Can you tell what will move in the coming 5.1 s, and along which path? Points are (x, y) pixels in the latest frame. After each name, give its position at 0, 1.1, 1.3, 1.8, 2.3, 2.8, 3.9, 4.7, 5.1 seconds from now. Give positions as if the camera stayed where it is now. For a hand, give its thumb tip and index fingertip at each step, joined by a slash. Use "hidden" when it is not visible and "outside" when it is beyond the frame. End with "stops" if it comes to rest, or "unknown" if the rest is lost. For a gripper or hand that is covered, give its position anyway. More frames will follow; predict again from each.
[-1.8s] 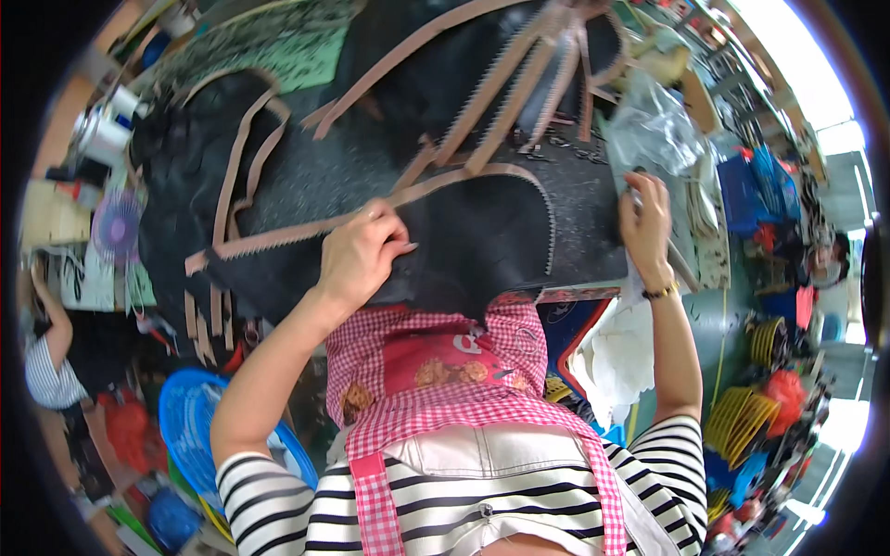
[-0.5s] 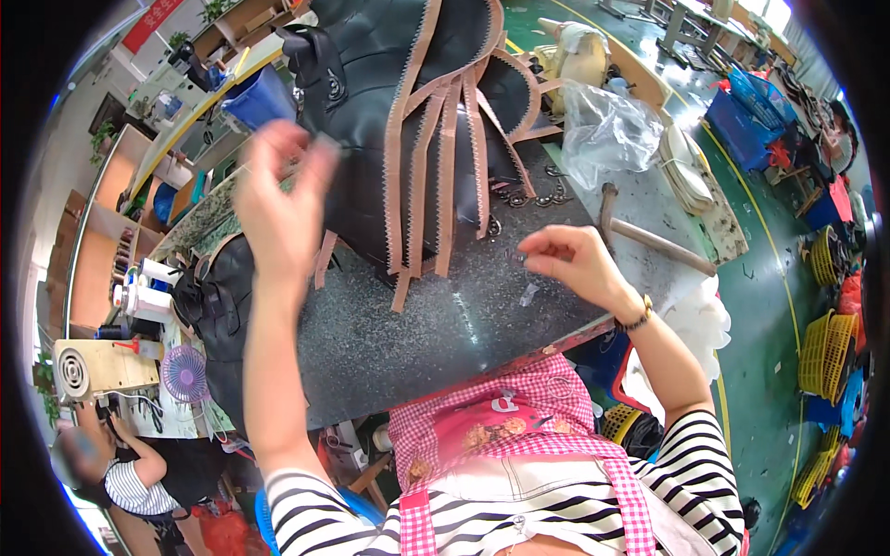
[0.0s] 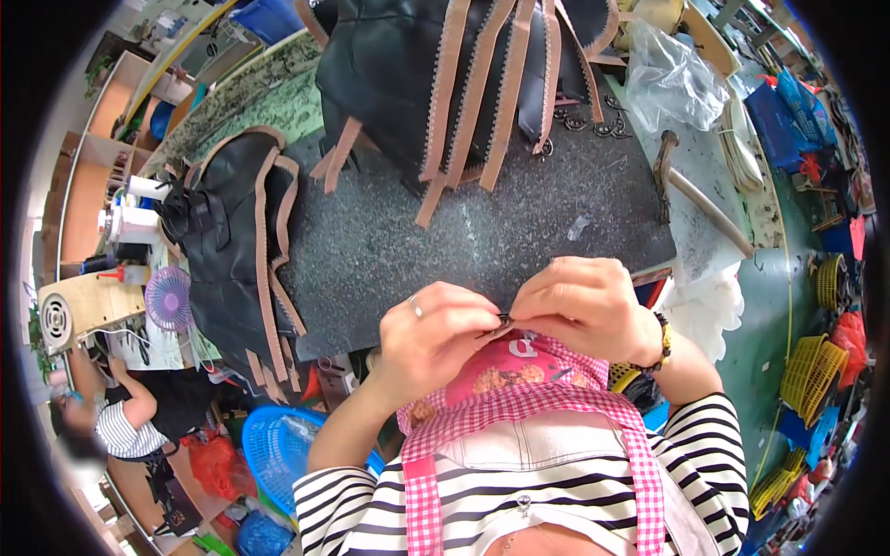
black leather shoe upper with tan trim: (225, 236) (225, 236) (225, 236) (225, 236) (225, 236) (225, 236) (221, 280) (334, 419) (339, 363)
small dark metal buckle: (503, 320) (505, 350) (511, 351) (517, 353) (513, 357) (469, 348) (447, 276) (369, 360) (394, 354)
left hand: (489, 333)/(492, 320) (487, 369)/(495, 358) (489, 354)/(489, 354) (500, 360)/(500, 350) (494, 376)/(492, 367) (461, 369)/(466, 342) (249, 241)/(223, 233) (381, 380)/(349, 368) (392, 383)/(371, 384)
right hand: (525, 322)/(521, 307) (522, 357)/(511, 344) (529, 357)/(505, 343) (525, 332)/(533, 331) (518, 349)/(516, 344) (471, 341)/(477, 328) (464, 276)/(452, 268) (377, 357)/(365, 351) (399, 359)/(387, 332)

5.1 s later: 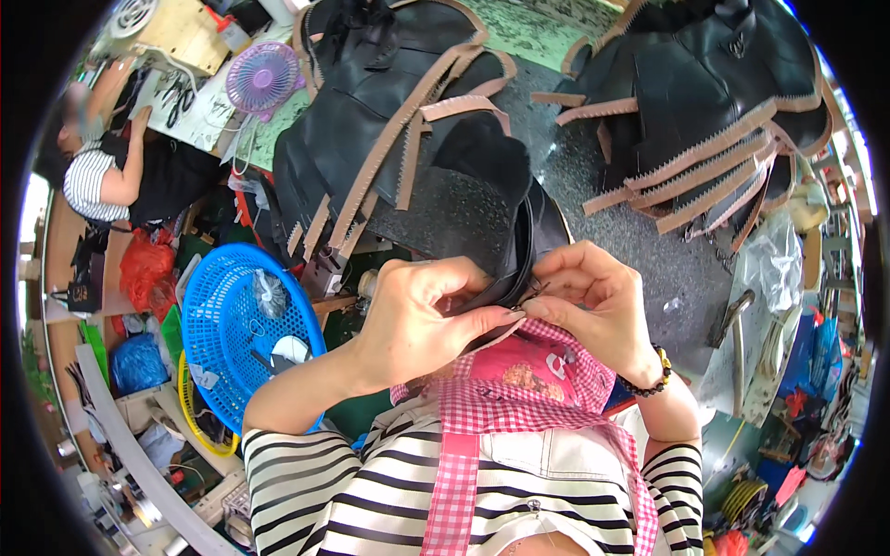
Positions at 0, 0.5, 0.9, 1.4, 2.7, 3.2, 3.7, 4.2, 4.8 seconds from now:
black leather shoe upper with tan trim: (501, 264) (486, 267) (498, 274) (523, 285) (507, 251) (513, 251) (513, 254) (524, 341) (522, 395)
small dark metal buckle: (528, 293) (506, 306) (507, 319) (526, 331) hidden hidden hidden (582, 330) (566, 385)
left hand: (507, 318)/(481, 304) (482, 337)/(460, 333) (483, 344)/(456, 344) (499, 353)/(489, 345) (512, 291)/(540, 273) (517, 295)/(547, 281) (517, 293)/(547, 280) (553, 333)/(562, 317) (571, 370)/(559, 366)
right hand: (533, 301)/(536, 270) (508, 323)/(515, 310) (515, 330)/(521, 313) (532, 343)/(536, 319) (562, 282)/(570, 288) (564, 284)/(571, 292) (563, 285)/(570, 289) (611, 389)/(622, 330) (593, 400)/(606, 379)

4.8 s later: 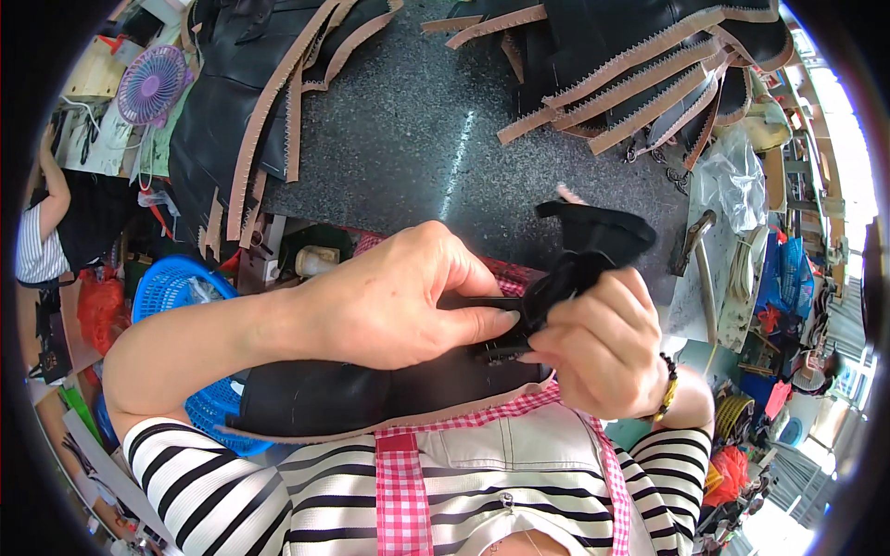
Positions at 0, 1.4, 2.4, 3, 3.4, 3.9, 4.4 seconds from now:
black leather shoe upper with tan trim: (452, 368) (445, 367) (449, 375) (475, 181) (444, 186) (449, 195) (448, 195)
left hand: (502, 333)/(489, 328) (454, 350)/(462, 331) (476, 361)/(476, 337) (429, 223)/(457, 193) (426, 239)/(447, 208) (434, 240)/(464, 207) (431, 238)/(462, 204)
right hand: (539, 361)/(548, 337) (531, 352)/(527, 307) (518, 344)/(519, 326) (553, 252)/(559, 227) (472, 195)/(488, 199) (483, 202)/(500, 206) (478, 207)/(494, 211)

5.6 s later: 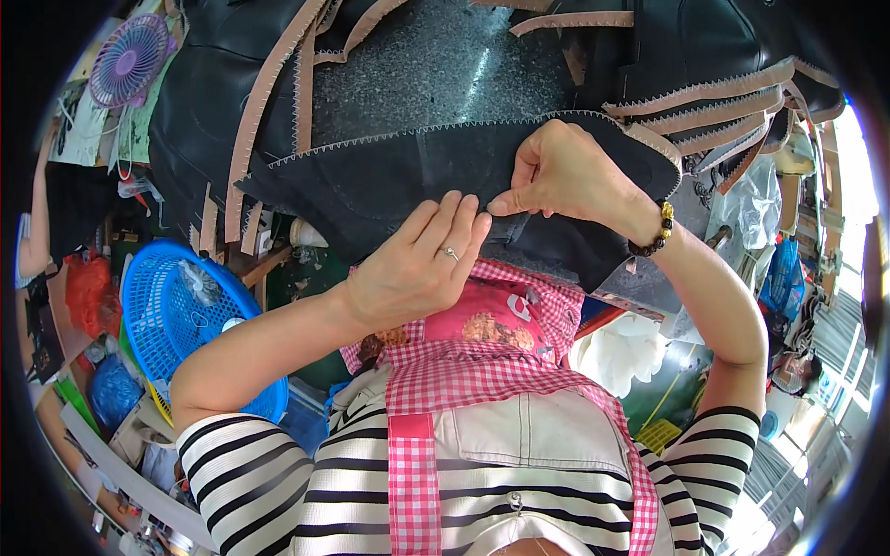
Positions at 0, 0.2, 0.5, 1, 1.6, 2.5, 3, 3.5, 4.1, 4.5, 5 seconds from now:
black leather shoe upper with tan trim: (459, 181) (461, 179) (455, 173) (491, 171) hidden (696, 55) stops
small dark metal buckle: hidden hidden hidden hidden (672, 157) (629, 237) (591, 269) (591, 268) (589, 268) (596, 328) (606, 341)
right hand: (501, 209)/(528, 201) (501, 209)/(531, 198) (494, 207)/(533, 195) (504, 205)/(531, 190) (677, 174)/(683, 168) (640, 247)/(635, 233) (614, 280)/(616, 267) (606, 283)/(611, 268) (594, 274)/(602, 263) (613, 360)/(603, 325) (616, 370)/(612, 338)

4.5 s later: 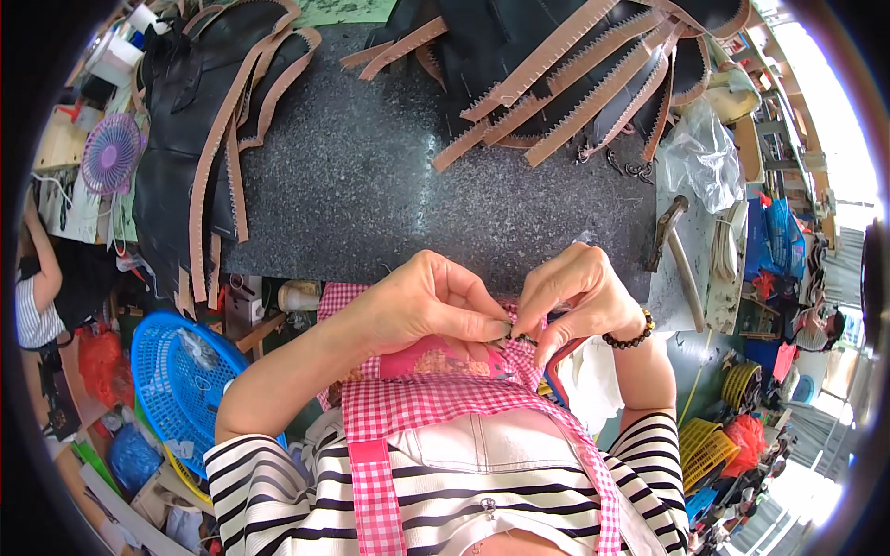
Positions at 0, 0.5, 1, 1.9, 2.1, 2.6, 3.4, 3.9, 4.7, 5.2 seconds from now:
black leather shoe upper with tan trim: (178, 132) (178, 132) (178, 132) (178, 132) (169, 142) (229, 173) (338, 275) (354, 251) (379, 271) (379, 273)
small dark metal buckle: (510, 334) (522, 344) (489, 265) (517, 288) (519, 227) (499, 252) (376, 305) (399, 286) (405, 336) (401, 360)
left hand: (495, 328)/(503, 323) (511, 339)/(518, 334) (480, 269)/(481, 262) (451, 259)/(442, 255) (215, 107)/(167, 103) (261, 197)/(239, 150) (368, 333)/(336, 311) (385, 334)/(353, 320) (394, 375)/(372, 366) (395, 390)/(372, 382)
right hand: (538, 364)/(518, 329) (536, 372)/(526, 340) (501, 280)/(505, 266) (516, 294)/(528, 281) (518, 242)/(530, 238) (497, 270)/(489, 240) (392, 302)/(381, 294) (401, 305)/(397, 265) (413, 350)/(415, 333) (410, 368)/(402, 362)

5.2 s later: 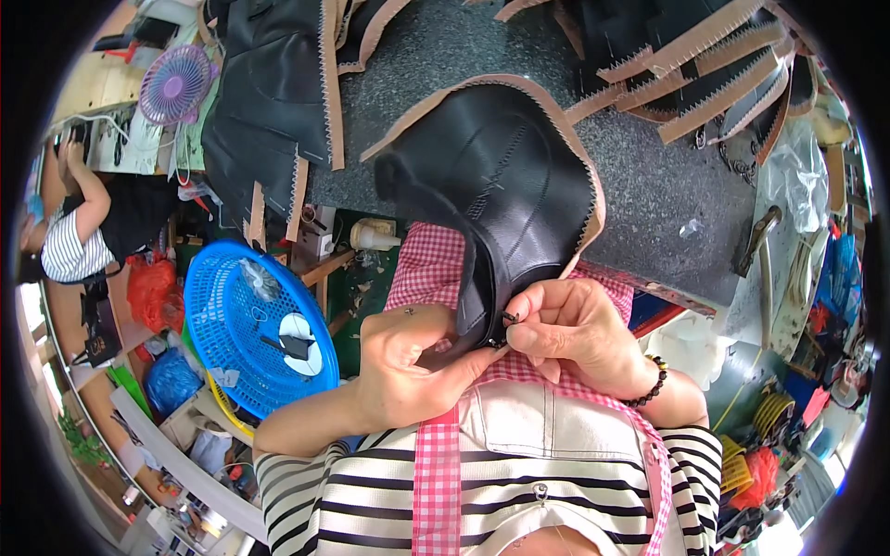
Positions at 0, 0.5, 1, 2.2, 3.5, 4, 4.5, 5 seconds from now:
black leather shoe upper with tan trim: (494, 222) (487, 228) (474, 224) (486, 248) (469, 257) (513, 246) (527, 260) (528, 265)
small dark metal buckle: (508, 321) (505, 314) (490, 335) (493, 359) hidden (520, 316) (540, 325) hidden
left hand: (489, 350)/(467, 339) (502, 355)/(494, 328) (470, 346)/(465, 326) (479, 366)/(476, 343) (471, 369)/(477, 348) (514, 354)/(488, 345) (527, 347)/(506, 335) (525, 347)/(512, 327)
right hand: (518, 332)/(506, 323) (508, 329)/(505, 318) (504, 351)/(489, 334) (498, 376)/(508, 349) (508, 371)/(524, 329) (521, 317)/(526, 290) (540, 314)/(543, 301) (563, 310)/(557, 250)

